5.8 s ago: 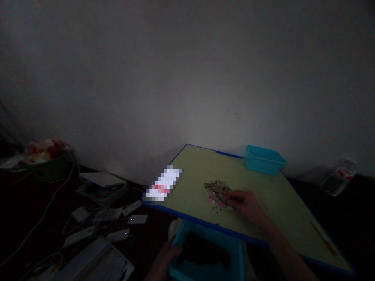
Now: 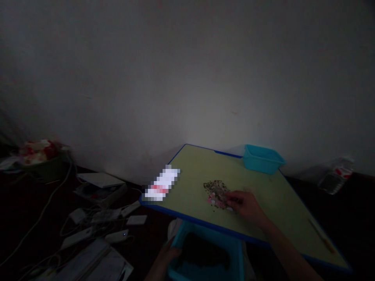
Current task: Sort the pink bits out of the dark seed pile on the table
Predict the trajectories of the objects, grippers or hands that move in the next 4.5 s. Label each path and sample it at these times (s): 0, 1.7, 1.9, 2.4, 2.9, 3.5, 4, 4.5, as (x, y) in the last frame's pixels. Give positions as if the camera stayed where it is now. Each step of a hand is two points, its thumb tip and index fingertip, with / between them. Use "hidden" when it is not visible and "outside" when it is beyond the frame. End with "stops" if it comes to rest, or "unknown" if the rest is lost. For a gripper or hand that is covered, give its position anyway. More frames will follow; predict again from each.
clear plastic scraper with pink pattern: (218, 200) (214, 205) (215, 205) (241, 213) (241, 212) (237, 212) (230, 209) (224, 201)
right hand: (228, 202)/(222, 198) (226, 207)/(219, 202) (226, 206)/(219, 202) (253, 216)/(247, 214) (253, 215)/(248, 213) (248, 214)/(242, 212) (242, 211)/(235, 209) (236, 204)/(229, 201)

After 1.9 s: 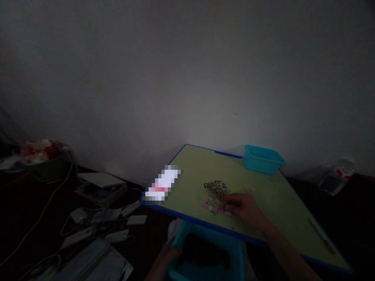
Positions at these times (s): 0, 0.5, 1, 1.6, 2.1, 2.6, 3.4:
clear plastic scraper with pink pattern: (216, 205) (241, 213) (241, 213) (237, 213) (230, 210) (225, 201) (224, 205)
right hand: (226, 206)/(220, 202) (253, 216)/(248, 214) (253, 215)/(248, 213) (248, 214)/(242, 213) (242, 211)/(236, 210) (236, 204)/(229, 202) (237, 208)/(229, 206)

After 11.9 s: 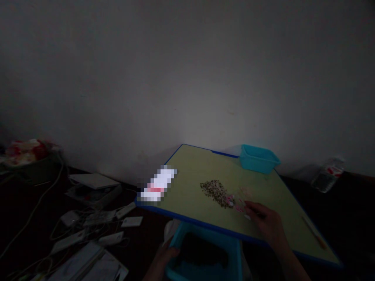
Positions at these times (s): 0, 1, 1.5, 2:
clear plastic scraper with pink pattern: (238, 205) (229, 206) stops
right hand: (247, 207)/(244, 204) (242, 210)/(237, 206) stops

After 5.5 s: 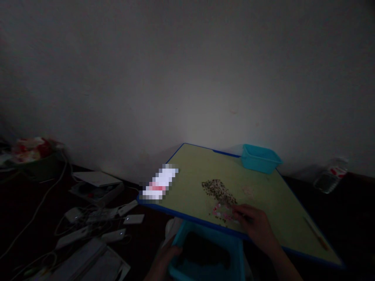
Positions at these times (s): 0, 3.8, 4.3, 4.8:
clear plastic scraper with pink pattern: (224, 212) (220, 187) (216, 193) (216, 195)
right hand: (235, 212)/(229, 209) (229, 188)/(224, 185) (226, 195)/(221, 192) (226, 197)/(221, 194)

